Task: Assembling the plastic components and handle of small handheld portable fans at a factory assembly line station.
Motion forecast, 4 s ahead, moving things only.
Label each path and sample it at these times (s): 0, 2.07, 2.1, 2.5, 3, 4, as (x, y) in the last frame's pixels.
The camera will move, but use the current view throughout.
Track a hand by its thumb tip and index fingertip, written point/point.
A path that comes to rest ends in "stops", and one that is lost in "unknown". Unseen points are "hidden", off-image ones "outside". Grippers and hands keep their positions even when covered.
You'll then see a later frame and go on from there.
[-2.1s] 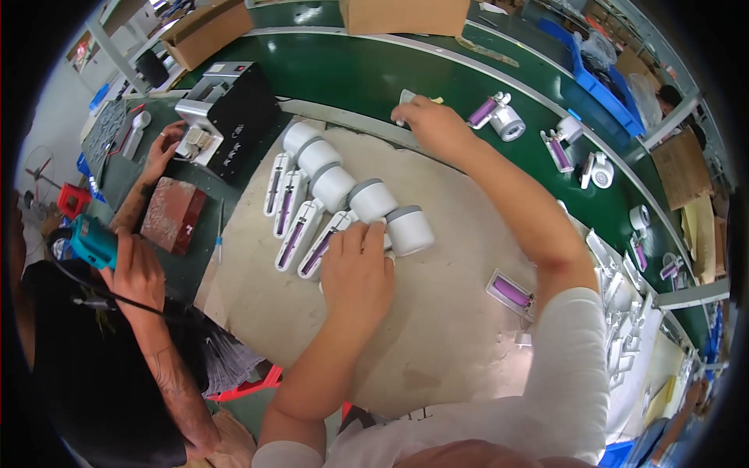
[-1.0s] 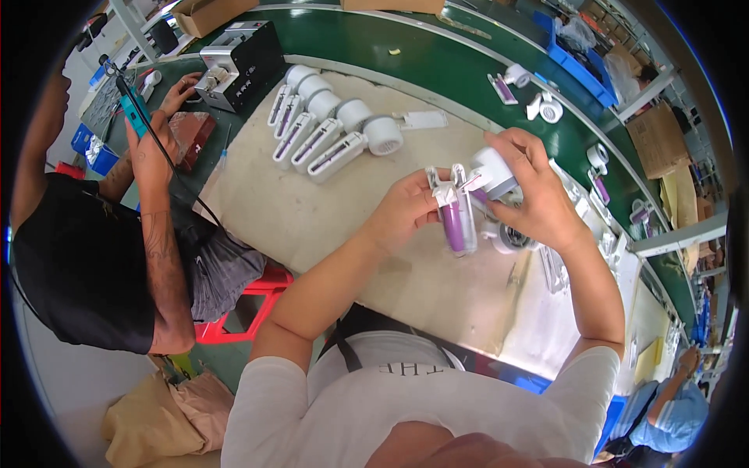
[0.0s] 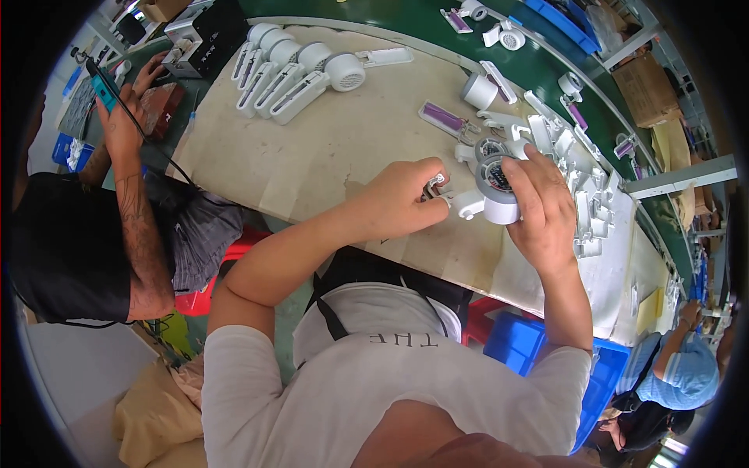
white fan with purple battery: (463, 199) (401, 156) (404, 156) (407, 146) (386, 149) (382, 113)
white plastic handle cover: hidden (506, 212) (503, 210) (438, 171) (434, 169) (423, 142)
left hand: (440, 209)/(439, 191) (399, 160)/(413, 144) (400, 159)/(413, 143) (407, 154)/(414, 135) (401, 159)/(397, 127) (382, 117)/(396, 103)
right hand: (518, 192)/(512, 163) (506, 232)/(514, 201) (501, 232)/(511, 201) (447, 198)/(458, 156) (445, 191)/(453, 166) (432, 152)/(444, 159)

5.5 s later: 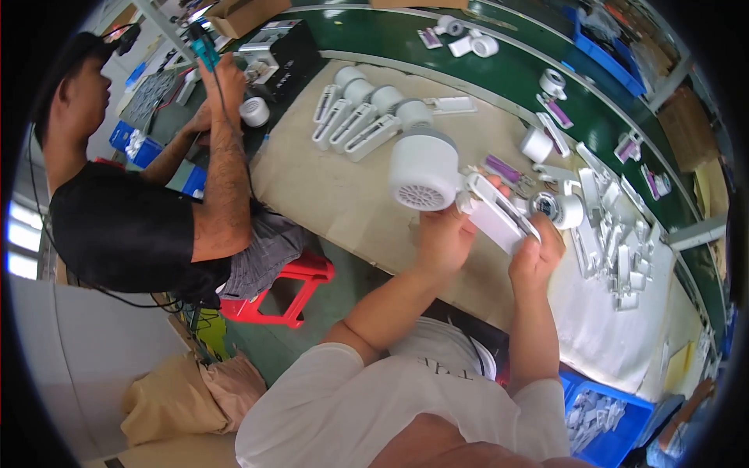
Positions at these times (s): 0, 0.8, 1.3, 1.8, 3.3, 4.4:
white fan with purple battery: (456, 191) (399, 131) (351, 119) stops
white plastic handle cover: (497, 218) (377, 156) (332, 138) stops
white fan with purple battery: (439, 32) (439, 32) (439, 32) (439, 32) (469, 194) (494, 238)
white fan with open handle: (474, 44) (474, 44) (474, 44) (454, 39) (506, 154) (506, 154)
left hand: (463, 199)/(471, 168) (386, 141)/(380, 128) (417, 135)/(421, 114) (421, 141)/(425, 123) (459, 157)/(489, 170) (474, 242)/(477, 228)
right hand: (518, 234)/(516, 225) (499, 218)/(496, 211) (434, 58)/(435, 52) (422, 56)/(432, 44) (501, 226)/(509, 158) (526, 265)/(537, 239)

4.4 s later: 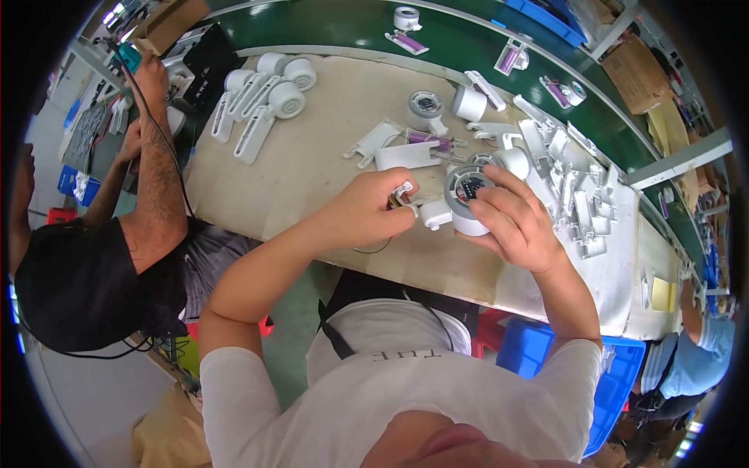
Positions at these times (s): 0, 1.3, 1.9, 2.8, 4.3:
white fan with purple battery: (435, 207) (399, 171) (386, 165) (358, 171) (342, 157)
white plastic handle cover: hidden (495, 232) (440, 203) (421, 195) (394, 168)
left hand: (405, 217)/(407, 201) (397, 174)/(412, 165) (388, 174)/(392, 155) (376, 175)/(376, 141) (349, 148)/(367, 134)
right hand: (467, 230)/(470, 201) (509, 258)/(517, 219) (452, 228)/(465, 181) (429, 220)/(444, 213) (397, 187)/(428, 179)

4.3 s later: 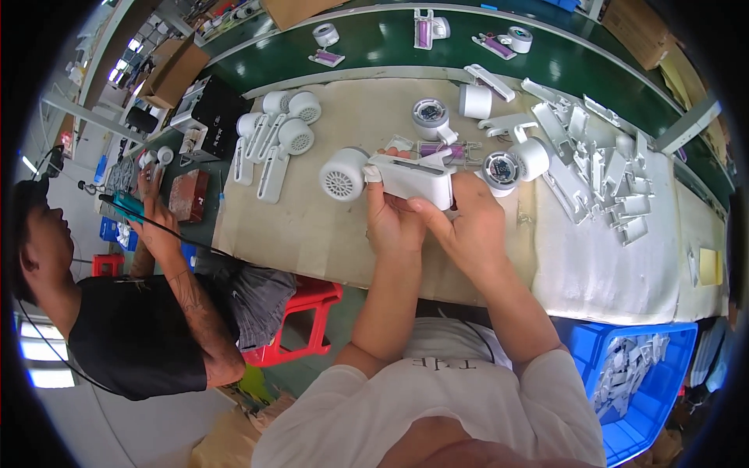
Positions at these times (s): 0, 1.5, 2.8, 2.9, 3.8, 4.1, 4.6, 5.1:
white fan with purple battery: (367, 175) (384, 160) (380, 167) (380, 168) (406, 174) (377, 170) (382, 184) (380, 187)
white plastic handle cover: (412, 183) (465, 182) (485, 155) (486, 154) (449, 157) (502, 133) (427, 180) (424, 182)
left hand: (365, 170)/(382, 151) (381, 162)/(397, 142) (378, 173)/(383, 151) (378, 174)/(383, 152) (403, 181)/(404, 161) (372, 176)/(375, 155) (386, 188)/(384, 164) (383, 192)/(379, 168)
right hand: (415, 204)/(447, 189) (475, 208)/(493, 170) (454, 178)/(449, 166) (453, 179)/(449, 166) (453, 179)/(448, 150) (486, 161)/(478, 131) (437, 205)/(413, 163) (432, 203)/(403, 166)

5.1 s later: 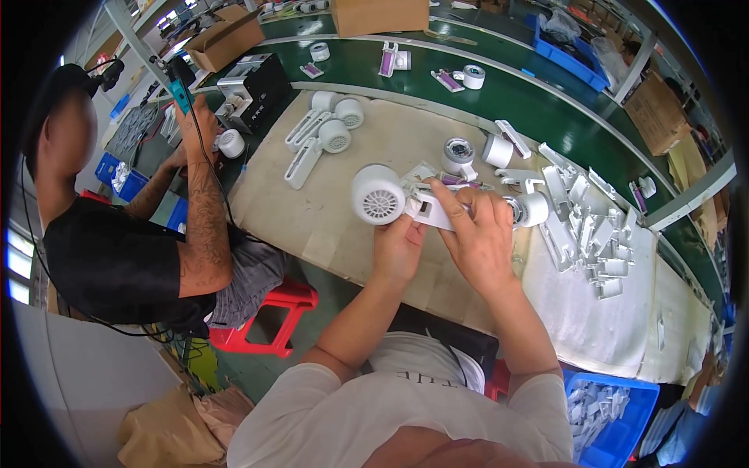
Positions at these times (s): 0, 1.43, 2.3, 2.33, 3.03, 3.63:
white fan with purple battery: (403, 202) (419, 187) (346, 116) stops
white plastic handle cover: (437, 211) (449, 219) hidden hidden (328, 143) (328, 143)
white fan with purple battery: (316, 60) (316, 60) (316, 60) (316, 60) (282, 71) (391, 36)
white fan with purple battery: (393, 60) (393, 60) (393, 60) (393, 60) (358, 29) (428, 92)
white fan with purple battery: (460, 78) (460, 78) (460, 78) (460, 78) (460, 78) (485, 150)
left hand: (409, 205)/(409, 184) (417, 204)/(418, 180) (332, 112)/(328, 101) (342, 92)/(337, 83) (297, 67)/(290, 67) (376, 30)/(386, 31)
right hand: (449, 224)/(438, 185) (454, 265)/(458, 247) (421, 89)/(416, 78) (411, 82)/(406, 69) (398, 57)/(405, 55) (443, 126)/(439, 114)

